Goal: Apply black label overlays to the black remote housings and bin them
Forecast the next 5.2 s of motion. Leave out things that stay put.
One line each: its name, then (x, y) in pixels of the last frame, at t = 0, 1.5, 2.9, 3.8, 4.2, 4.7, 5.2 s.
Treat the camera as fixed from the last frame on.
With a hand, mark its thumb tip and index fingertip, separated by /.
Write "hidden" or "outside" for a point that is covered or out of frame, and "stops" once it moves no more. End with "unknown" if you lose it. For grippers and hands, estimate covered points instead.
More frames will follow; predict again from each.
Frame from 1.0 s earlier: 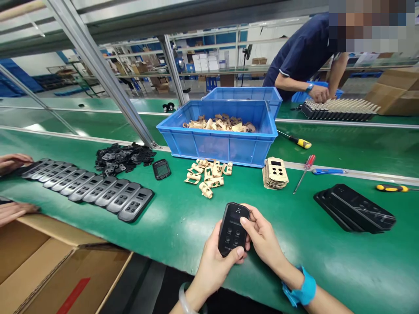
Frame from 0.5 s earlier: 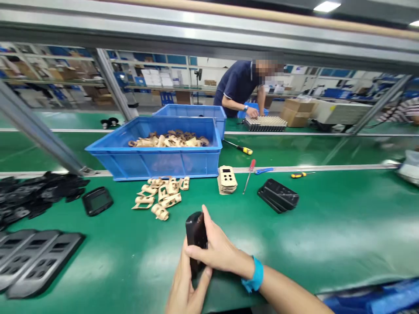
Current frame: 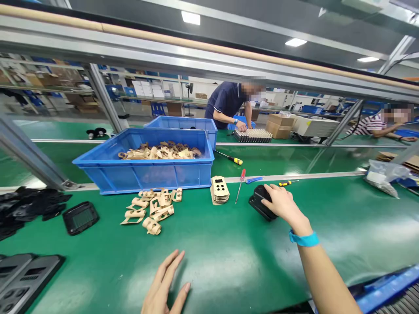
black remote housing: (31, 283) (31, 283) (176, 258) (187, 259) (188, 259) stops
black label overlay: hidden (195, 243) (212, 237) (190, 258) (190, 260) (189, 260) (189, 263)
tan backing paper: (220, 186) (192, 257) hidden hidden hidden hidden hidden
left hand: (185, 277)/(185, 253) (176, 268)/(176, 272) (183, 264)/(176, 236) (179, 255)/(185, 244) (178, 255)/(185, 241) (185, 258)/(186, 242) (191, 264)/(187, 242)
right hand: (266, 198)/(264, 188) (199, 265)/(189, 231) (225, 215)/(202, 213) (196, 239)/(194, 230) (194, 242)/(192, 232) (194, 242)/(194, 226) (193, 246)/(193, 239)

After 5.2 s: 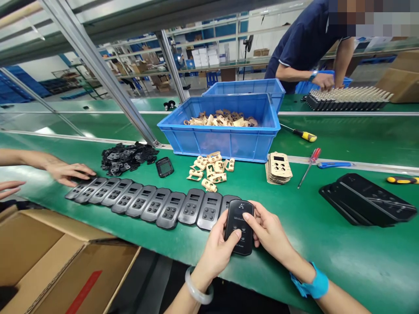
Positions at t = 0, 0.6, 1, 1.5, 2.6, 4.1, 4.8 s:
black remote housing: (240, 228) (251, 223) (383, 189) (380, 193) stops
black label overlay: (240, 228) (251, 223) (382, 189) (380, 193) stops
black label overlay: hidden hidden hidden (277, 165) (229, 240) hidden hidden
left hand: (242, 229)/(237, 208) (252, 260)/(229, 206) (228, 244)/(230, 219) (222, 250)/(227, 228) (226, 230)/(227, 236) unknown
right hand: (244, 214)/(242, 207) (254, 202)/(248, 196) (381, 167)/(363, 167) (278, 179)/(272, 167) (229, 265)/(221, 223) unknown

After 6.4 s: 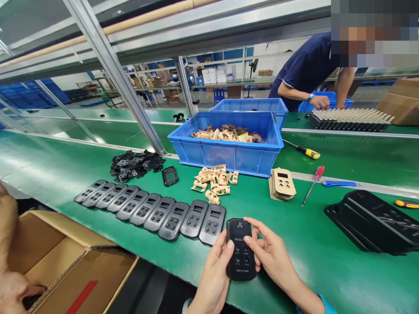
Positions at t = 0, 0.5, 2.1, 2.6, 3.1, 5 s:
stack of labeled black housings: (375, 223) (375, 223) (378, 210) (371, 261) hidden hidden
left hand: (232, 240)/(233, 227) (239, 249)/(234, 227) (361, 195)/(337, 202) (353, 259)/(354, 244) unknown
right hand: (245, 235)/(243, 221) (245, 235)/(243, 223) (409, 194)/(370, 208) (394, 304)/outside unknown

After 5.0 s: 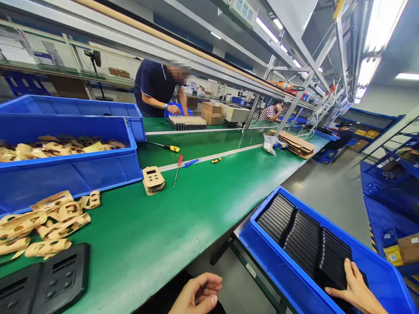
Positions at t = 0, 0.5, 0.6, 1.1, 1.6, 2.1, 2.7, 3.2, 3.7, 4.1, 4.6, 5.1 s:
black remote housing: (64, 277) (64, 277) (64, 277) (64, 277) (64, 277) (64, 277) (67, 283) (95, 264) (102, 263) (109, 260) stops
black label overlay: hidden hidden hidden (130, 191) (75, 265) (94, 241) (143, 201) (132, 224) (119, 229) (95, 255) (97, 255) (101, 256)
tan backing paper: (153, 176) (153, 176) (153, 176) (146, 198) (138, 226) (128, 261) hidden hidden hidden hidden hidden hidden

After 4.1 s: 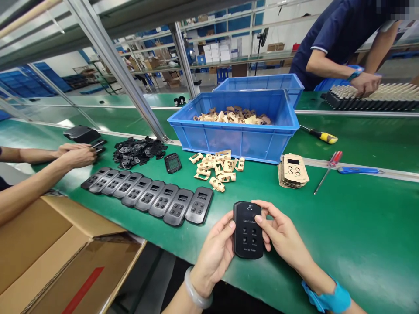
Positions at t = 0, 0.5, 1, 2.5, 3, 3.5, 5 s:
black remote housing: (247, 230) (249, 230) (249, 231) (342, 232) stops
black label overlay: (249, 229) (249, 230) (249, 231) (342, 229) stops
black remote housing: (199, 205) (199, 205) (199, 205) (199, 205) (199, 205) (199, 205) (236, 228)
black label overlay: hidden hidden hidden (273, 177) (242, 233) (331, 191) (247, 226)
tan backing paper: (295, 167) (295, 167) (295, 167) hidden hidden (228, 212) hidden
left hand: (238, 220)/(241, 211) (242, 224)/(243, 209) (260, 245)/(247, 208) (229, 219)/(232, 202) (231, 226)/(226, 228) (221, 207)/(220, 213) (231, 222)/(234, 209)
right hand: (255, 215)/(251, 203) (254, 217)/(251, 203) (255, 215)/(251, 206) (288, 179)/(278, 172) (242, 249)/(232, 210) (352, 194)/(317, 176) (255, 213)/(253, 198)

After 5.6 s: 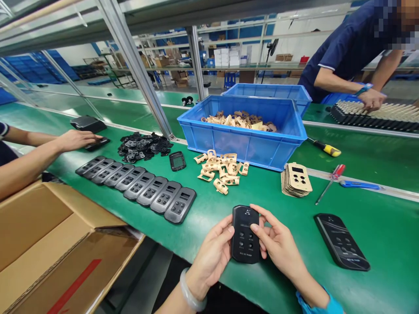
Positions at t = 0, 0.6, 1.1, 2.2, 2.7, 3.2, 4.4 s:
black remote housing: (245, 234) (246, 234) (246, 236) (253, 236) (338, 229) (363, 246) (363, 246)
black label overlay: (246, 234) (247, 234) (246, 236) (253, 236) (338, 229) (363, 246) (363, 246)
black label overlay with tan backing: (299, 177) (299, 177) (299, 177) (299, 177) (299, 177) (297, 176) (259, 231)
left hand: (237, 225)/(241, 212) (243, 231)/(241, 209) (243, 231)/(242, 209) (263, 264)/(246, 218) (257, 266)/(255, 229) (247, 264)/(252, 241) (237, 234)/(233, 235)
right hand: (252, 223)/(250, 206) (253, 225)/(252, 205) (251, 222)/(246, 211) (262, 212)/(253, 219) (332, 231)/(343, 213) (297, 191)/(287, 181) (273, 251)/(260, 208)

